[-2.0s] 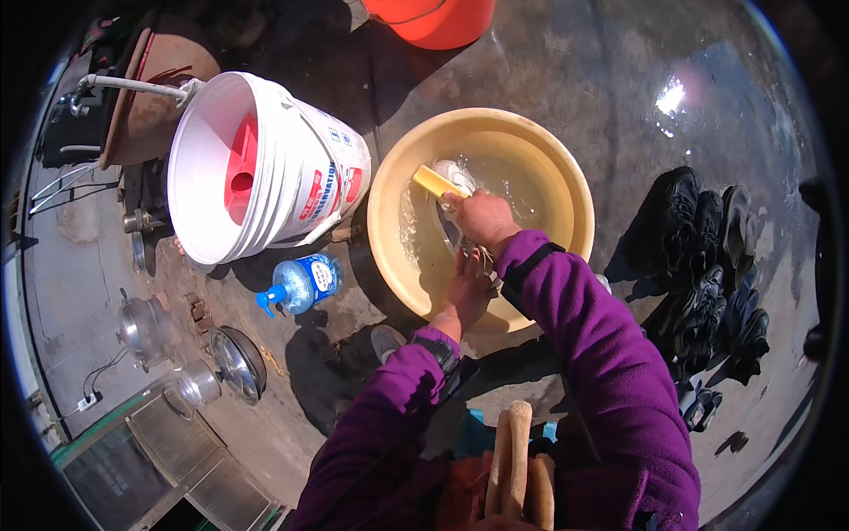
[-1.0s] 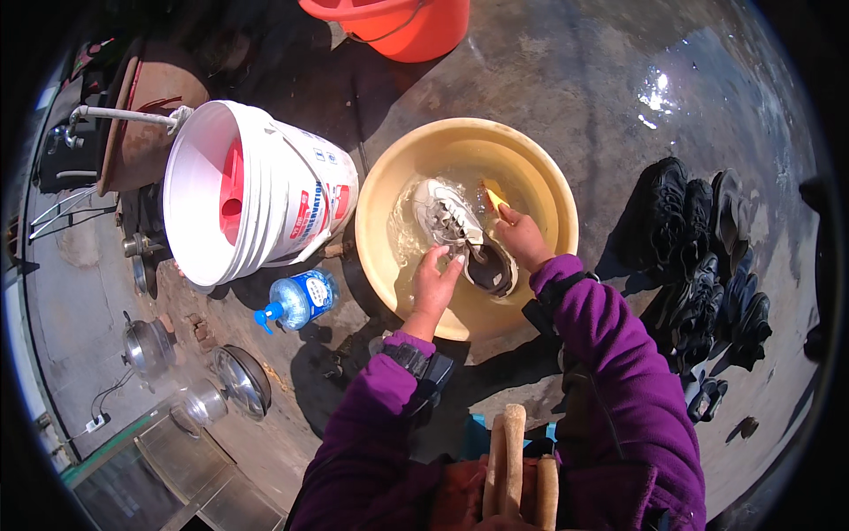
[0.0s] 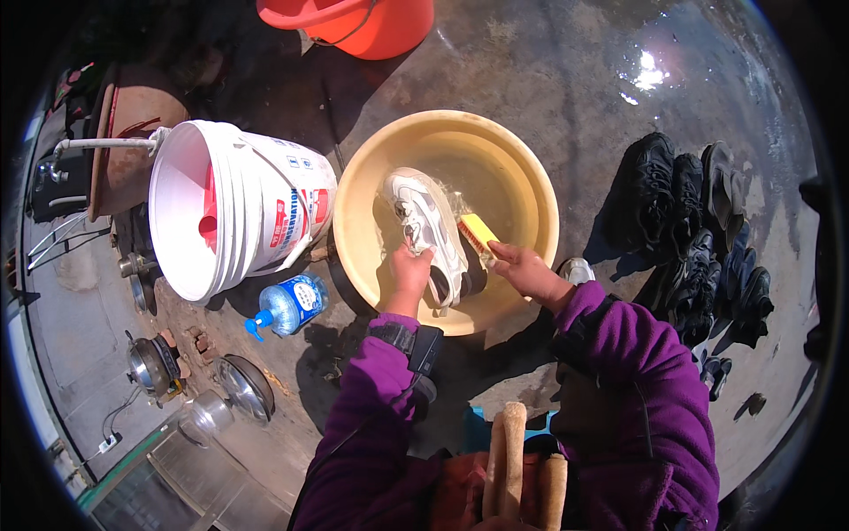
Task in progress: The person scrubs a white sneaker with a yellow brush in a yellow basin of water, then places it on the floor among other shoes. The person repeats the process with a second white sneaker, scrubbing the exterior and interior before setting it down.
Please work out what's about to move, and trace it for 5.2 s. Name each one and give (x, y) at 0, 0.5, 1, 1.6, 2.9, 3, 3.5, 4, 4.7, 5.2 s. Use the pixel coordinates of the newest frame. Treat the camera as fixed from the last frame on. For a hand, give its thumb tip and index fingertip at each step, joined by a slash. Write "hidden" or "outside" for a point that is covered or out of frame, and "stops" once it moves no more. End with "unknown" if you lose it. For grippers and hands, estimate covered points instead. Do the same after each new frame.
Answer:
white sneaker: (432, 235) (449, 219) (446, 233) (468, 230) (457, 240) (454, 241) (456, 238) (468, 241) stops
yellow scrub brush: (482, 238) (500, 180) (465, 204) (436, 241) (494, 198) (469, 200) (476, 204) (485, 223) (493, 193) (480, 214)
left hand: (433, 248)/(423, 234) (433, 250)/(441, 214) (432, 284)/(411, 246) (445, 287)/(430, 259) (432, 276)/(424, 248) (418, 270)/(421, 252) (425, 278)/(424, 265) (450, 279)/(433, 234) (453, 277)/(440, 256) (451, 280)/(433, 246)
right hand: (491, 260)/(491, 240) (508, 200)/(506, 182) (484, 238)/(475, 218) (454, 274)/(447, 253) (502, 228)/(497, 207) (475, 231)/(470, 212) (493, 238)/(485, 218) (505, 266)/(493, 240) (507, 224)/(499, 205) (498, 250)/(487, 228)

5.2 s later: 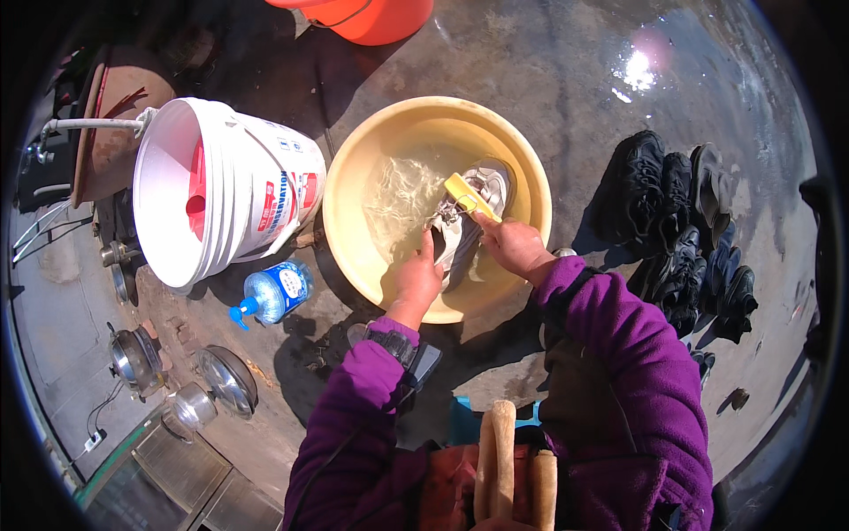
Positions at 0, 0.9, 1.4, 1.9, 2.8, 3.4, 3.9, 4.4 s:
white sneaker: (462, 227) (414, 234) (419, 216) (446, 180) (390, 205) (393, 204) (386, 208) (412, 181)
yellow scrub brush: (472, 202) (428, 205) (505, 231) (455, 206) (456, 198) (454, 218) (405, 175) (396, 173)
left hand: (440, 268)/(422, 233) (474, 264)/(467, 265) (475, 233)/(476, 227) (417, 181)/(421, 174) (324, 179)/(350, 170) (311, 179)/(355, 167) (320, 174)/(360, 166) (328, 179)/(378, 164)
right hand: (489, 238)/(478, 216) (439, 233)/(435, 214) (512, 251)/(508, 233) (468, 262)/(467, 222) (455, 223)/(459, 197) (467, 255)/(464, 222) (410, 226)/(416, 186) (422, 237)/(413, 196)

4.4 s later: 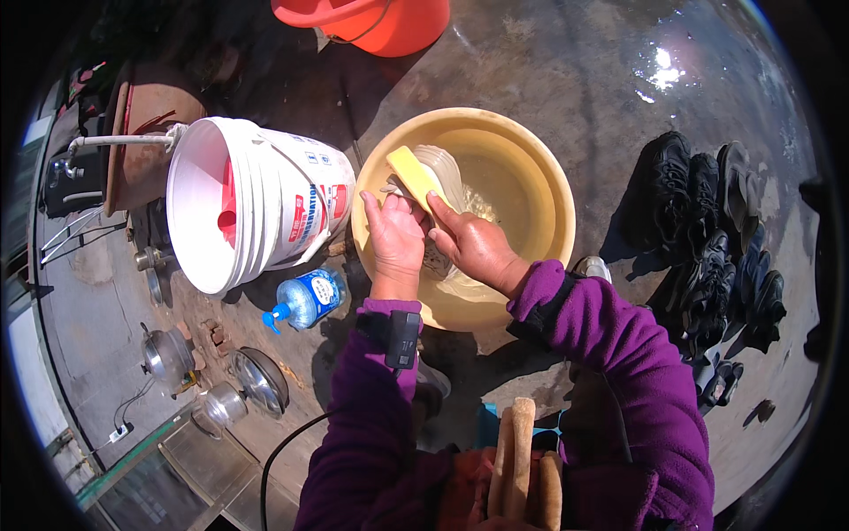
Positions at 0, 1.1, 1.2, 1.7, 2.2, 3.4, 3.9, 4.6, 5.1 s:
white sneaker: (436, 192) (431, 253) (430, 248) (436, 228) (460, 222) (458, 214) (442, 217) (444, 212) (457, 216)
yellow scrub brush: (421, 185) (443, 209) (461, 188) (485, 230) (503, 260) (498, 247) (480, 236) (482, 220) (491, 225)
left hand: (354, 192)/(404, 176) (434, 298)/(444, 286) (437, 298)/(445, 284) (443, 265)/(427, 243) (466, 231)/(461, 221) (453, 238)/(456, 239) (417, 240)/(441, 229) (428, 235)/(444, 226) (443, 242)/(449, 235)
right hand: (447, 247)/(438, 208) (460, 242)/(451, 219) (467, 221)/(464, 200) (491, 258)/(494, 227) (539, 286)/(516, 266) (512, 265)/(501, 249) (497, 268)/(485, 243) (485, 241)/(474, 227) (491, 239)/(485, 227)

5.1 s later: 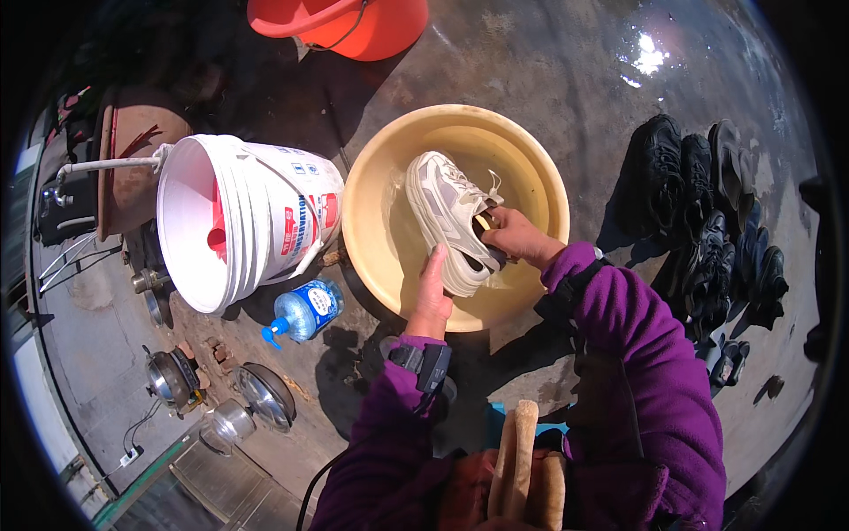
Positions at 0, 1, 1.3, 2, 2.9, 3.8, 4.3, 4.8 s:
white sneaker: (450, 216) (442, 222) (442, 224) (433, 221) (421, 223) (453, 215) (438, 228) (414, 257)
yellow scrub brush: (484, 223) (485, 240) (485, 246) (468, 238) (499, 219) (515, 196) (511, 226) (475, 245)
left hand: (437, 244)/(443, 237) (425, 248)/(440, 239) (419, 250)/(436, 239) (408, 246)/(434, 236) (381, 245)/(424, 236) (419, 235)/(411, 226) (394, 203)/(384, 197) (380, 297)/(365, 285)
right hand: (485, 237)/(479, 226) (459, 220)/(466, 224) (500, 269)/(497, 261) (479, 259)/(470, 239) (549, 235)/(521, 222) (545, 227)/(530, 209) (535, 253)/(526, 242) (491, 271)/(485, 252)

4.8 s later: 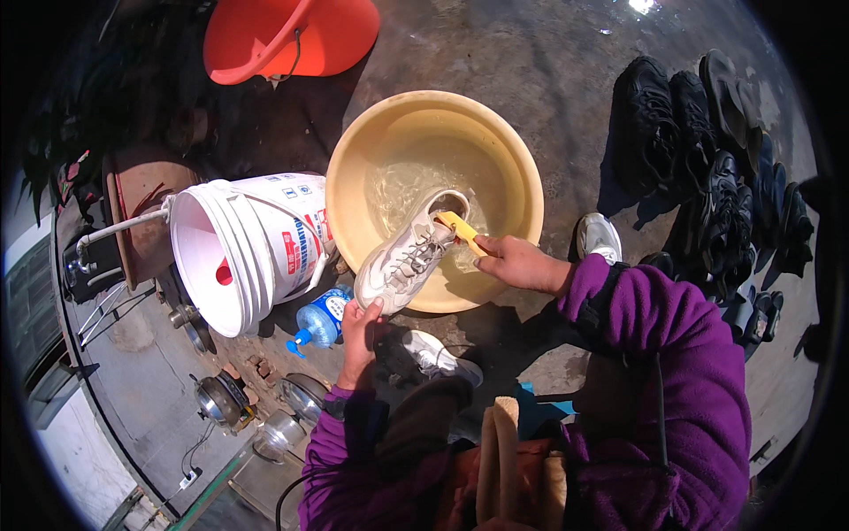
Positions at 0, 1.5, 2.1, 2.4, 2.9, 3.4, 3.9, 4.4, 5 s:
white sneaker: (410, 255) (428, 255) (423, 253) (426, 252) (429, 248) (429, 246) (432, 245) (435, 244) (408, 272)
yellow scrub brush: (464, 234) (469, 214) (464, 206) (470, 213) (468, 205) (463, 199) (471, 200) (515, 219) (454, 230)
left hand: (384, 298)/(370, 288) (421, 303)/(411, 292) (406, 298)/(403, 290) (412, 298)/(405, 288) (420, 294)/(414, 287) (420, 290)/(415, 285) (426, 292)/(418, 285) (425, 294)/(415, 284) (387, 307)/(375, 290)
right hand: (482, 258)/(478, 238) (489, 245)/(484, 220) (492, 231)/(480, 212) (485, 234)/(486, 224) (492, 230)/(486, 210) (491, 225)/(483, 207) (493, 225)/(485, 200) (538, 216)/(525, 232) (488, 258)/(477, 239)

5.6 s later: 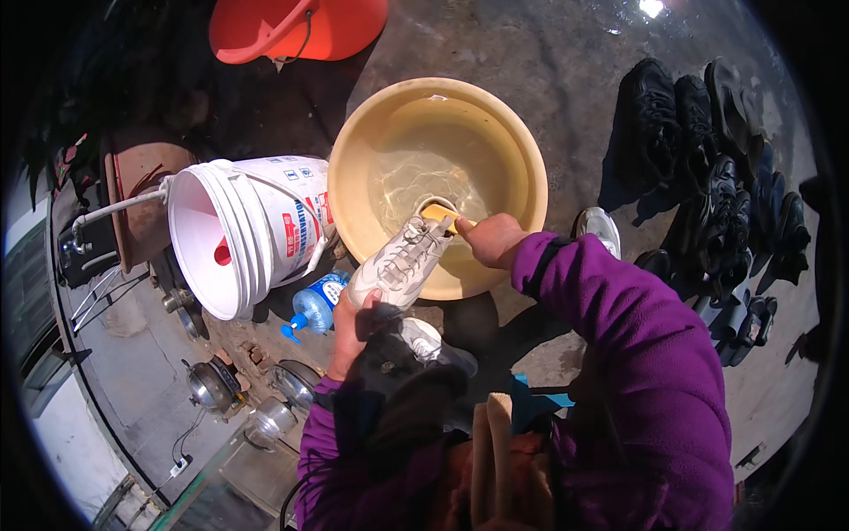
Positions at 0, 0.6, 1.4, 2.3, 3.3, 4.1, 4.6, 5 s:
white sneaker: (402, 260) (410, 260) (411, 260) (417, 252) (302, 245) (282, 407) (304, 410) (471, 510)
yellow scrub brush: (447, 219) (458, 225) (464, 227) (521, 174) (501, 170) (434, 394) (342, 465) outside
left hand: (379, 290)/(373, 278) (394, 294)/(373, 276) (398, 296)/(371, 276) (384, 285)/(377, 268) (301, 329)/(266, 315) (303, 444)/(305, 422) (300, 459)/(293, 427) (378, 521)/(353, 462)
right hand: (473, 241)/(470, 229) (480, 251)/(480, 240) (488, 243)/(479, 231) (550, 201)/(535, 182) (530, 211)/(521, 175) (466, 414)/(465, 392) (381, 479)/(372, 455) outside/(552, 516)

